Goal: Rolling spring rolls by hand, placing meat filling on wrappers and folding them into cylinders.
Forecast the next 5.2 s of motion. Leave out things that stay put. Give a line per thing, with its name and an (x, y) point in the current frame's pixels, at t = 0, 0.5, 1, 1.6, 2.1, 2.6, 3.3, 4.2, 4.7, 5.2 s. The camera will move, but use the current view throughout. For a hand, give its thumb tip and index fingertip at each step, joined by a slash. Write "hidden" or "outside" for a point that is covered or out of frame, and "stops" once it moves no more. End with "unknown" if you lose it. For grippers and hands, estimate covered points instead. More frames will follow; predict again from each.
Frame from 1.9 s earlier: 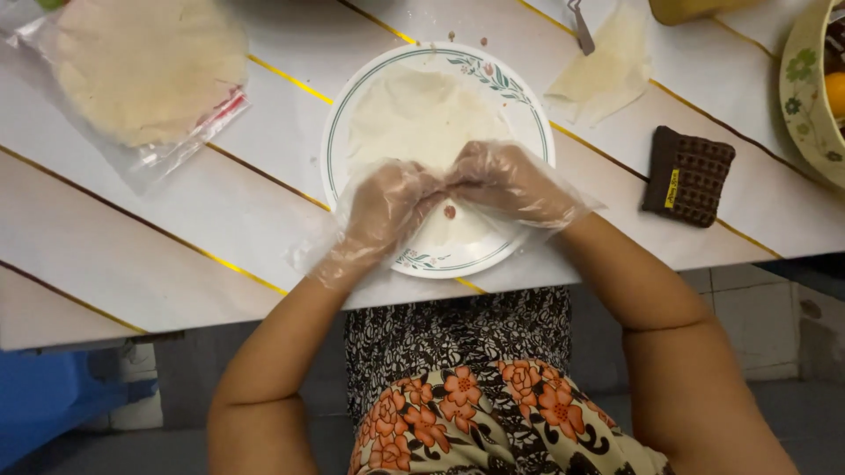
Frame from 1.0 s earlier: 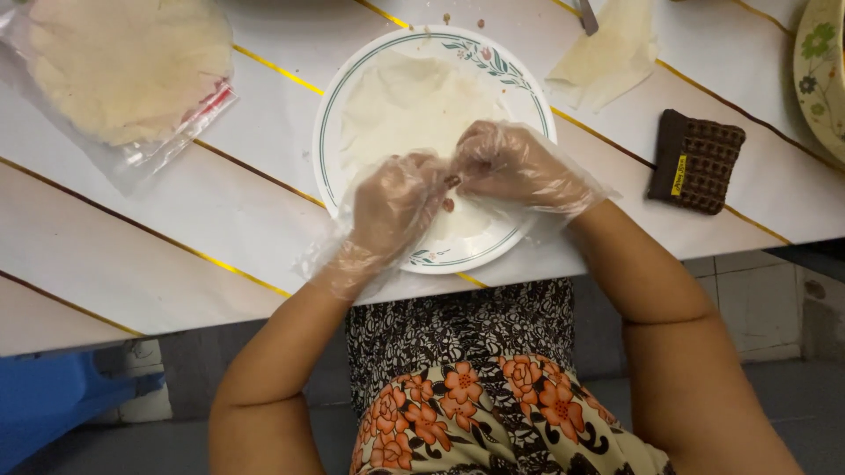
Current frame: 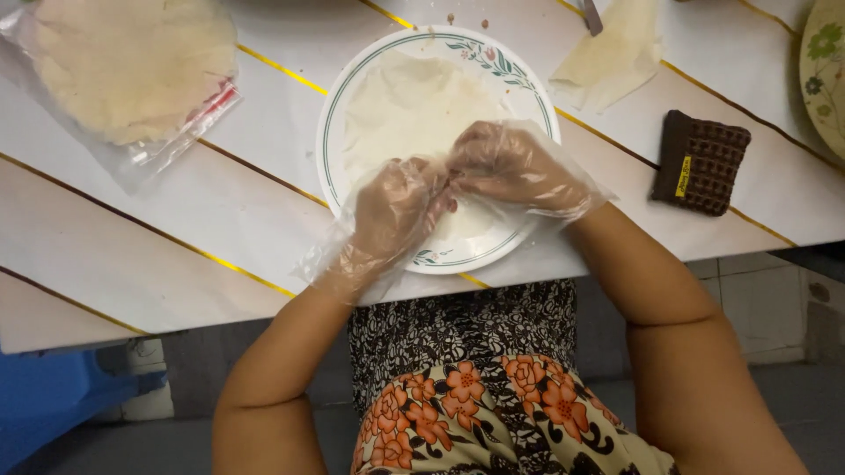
left hand: (454, 191)/(446, 190) (435, 182)/(427, 172) (436, 189)/(432, 178) (442, 180)/(436, 194) (444, 199)/(441, 179) (435, 198)/(448, 180) (418, 164)/(444, 154) (409, 168)/(435, 162) (409, 169)/(431, 158) (450, 190)/(454, 173)
right hand: (452, 197)/(444, 181) (457, 217)/(445, 211) (472, 178)/(471, 171) (464, 191)/(456, 184) (450, 194)/(436, 174) (444, 211)/(415, 154) (434, 211)/(402, 162) (442, 199)/(413, 159) (443, 198)/(423, 162) (433, 205)/(416, 177)

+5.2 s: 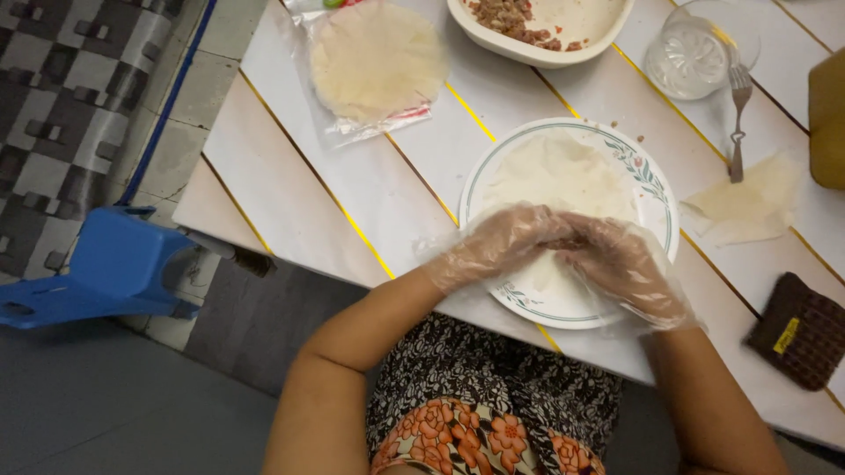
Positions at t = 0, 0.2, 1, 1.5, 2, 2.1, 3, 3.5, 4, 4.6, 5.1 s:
thin white spring roll wrapper: (557, 201) (557, 201) (565, 205) (563, 206) (577, 208) (576, 211) (580, 210) (573, 219) (575, 219) (573, 226) (581, 222)
small portion of meat filling: (562, 241) (566, 237) (587, 236) stops
left hand: (563, 249)/(570, 238) (551, 234)/(564, 215) (482, 128)/(489, 104) (489, 141)/(492, 113) (533, 216)/(544, 193) (538, 224)/(549, 201) (507, 185)/(542, 189) (497, 186)/(520, 183) (526, 234)/(535, 226) (531, 230)/(534, 222) (544, 223)/(545, 220)
right hand: (557, 251)/(554, 224) (572, 246)/(570, 203) (502, 166)/(505, 172) (519, 174)/(518, 182) (581, 180)/(574, 184) (585, 178)/(578, 187) (602, 138)/(590, 121) (704, 59)/(697, 65) (626, 127)/(646, 100) (577, 196)/(540, 174) (633, 190)/(589, 174)

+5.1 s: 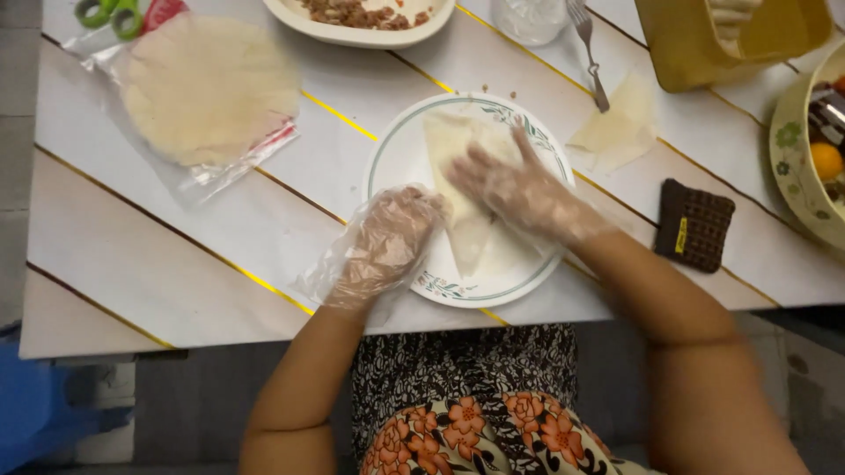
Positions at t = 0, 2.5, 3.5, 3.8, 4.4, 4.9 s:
thin white spring roll wrapper: (481, 194) (476, 194) (481, 195) (481, 194) (465, 195) (463, 193)
left hand: (438, 220)/(440, 214) (426, 227)/(442, 205) (426, 235)/(444, 211) (434, 241)/(444, 223) (442, 239)/(444, 227) (440, 224)/(441, 218)
right hand: (514, 152)/(468, 149) (486, 141)/(480, 118) (509, 146)/(506, 147) (517, 179)/(509, 139) (467, 183)/(455, 146) (497, 153)/(489, 139)

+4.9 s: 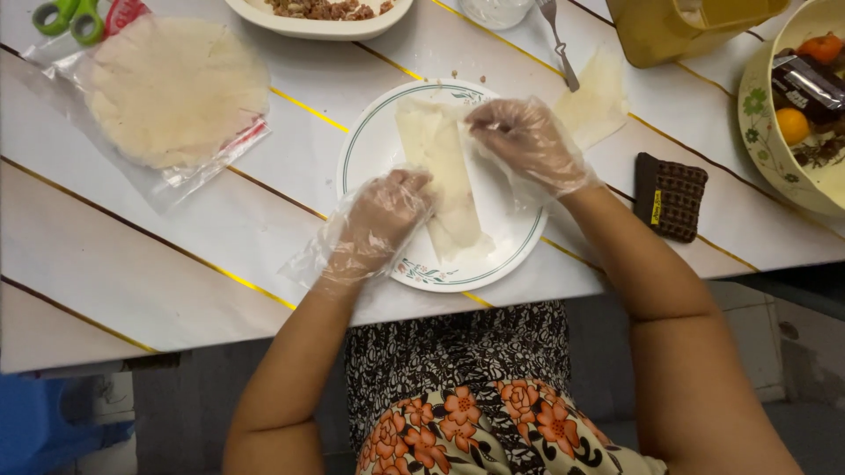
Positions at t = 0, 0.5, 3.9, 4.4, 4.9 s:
left hand: (420, 211)/(422, 205) (424, 209)/(416, 209) (416, 201)/(412, 197) (391, 200)/(397, 195) (401, 206)/(409, 199)
right hand: (469, 135)/(460, 121) (458, 143)/(449, 133) (495, 137)/(450, 137) (522, 14)/outside (533, 30)/outside

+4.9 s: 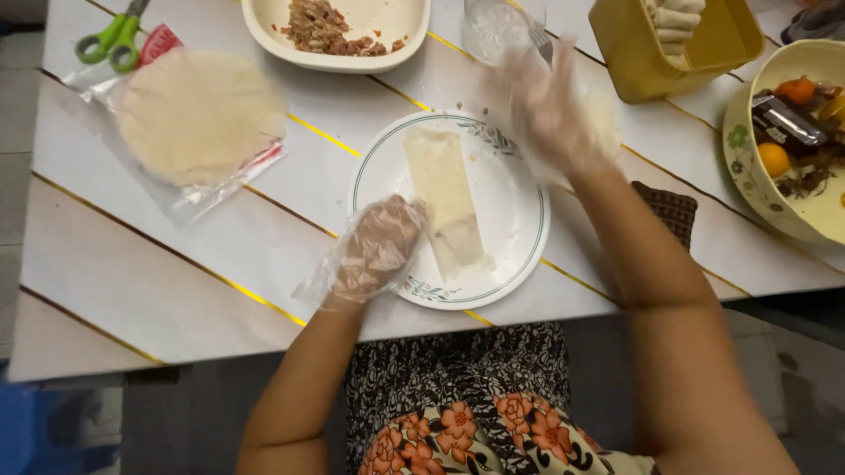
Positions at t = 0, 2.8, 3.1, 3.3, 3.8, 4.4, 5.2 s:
thin white spring roll wrapper: (444, 201) (448, 197) (444, 196) (444, 196) (443, 188) (441, 182) (440, 181)
left hand: (407, 223)/(414, 217) (416, 210)/(433, 211) (441, 236)/(441, 237) (437, 228)/(427, 227) (440, 235)/(432, 225) (440, 233)/(436, 232) (447, 211)/(426, 194)
right hand: (534, 65)/(514, 29) (481, 216)/(447, 216) (487, 244)/(450, 227) (484, 267)/(449, 224) (475, 240)/(458, 226) (481, 232)/(471, 224) (456, 214)/(459, 186)

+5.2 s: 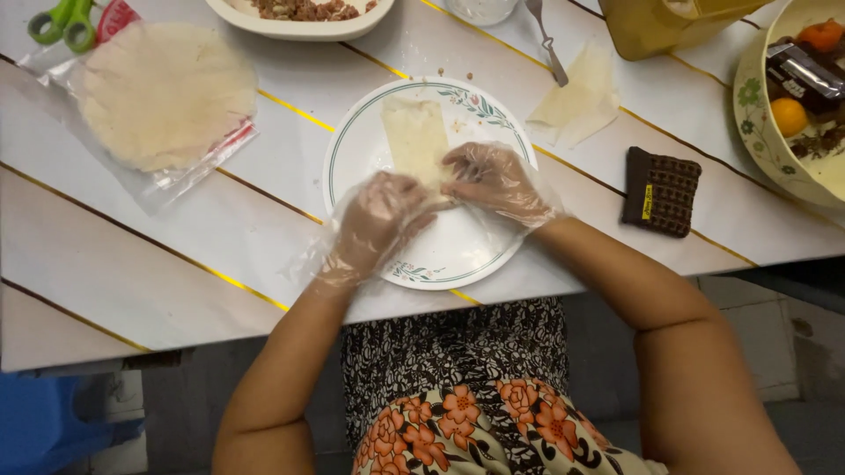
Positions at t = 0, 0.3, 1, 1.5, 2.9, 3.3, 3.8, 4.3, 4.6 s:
thin white spring roll wrapper: (420, 158) (420, 158) (418, 153) (416, 146) (411, 137) (414, 136) (409, 131) (412, 130) (413, 124)
left hand: (428, 191)/(405, 173) (425, 201)/(418, 202) (429, 201)/(418, 200) (422, 196)/(409, 203) (401, 181)/(391, 174) (418, 169)/(400, 173) (403, 160)/(397, 168) (404, 140)/(394, 157) (393, 140)/(387, 146)
right hand: (438, 193)/(440, 163) (449, 182)/(451, 149) (440, 204)/(438, 196) (433, 198)/(434, 190) (422, 170)/(422, 162) (430, 167)/(424, 157) (426, 161)/(417, 149) (421, 151)/(418, 149) (419, 141)/(423, 139)

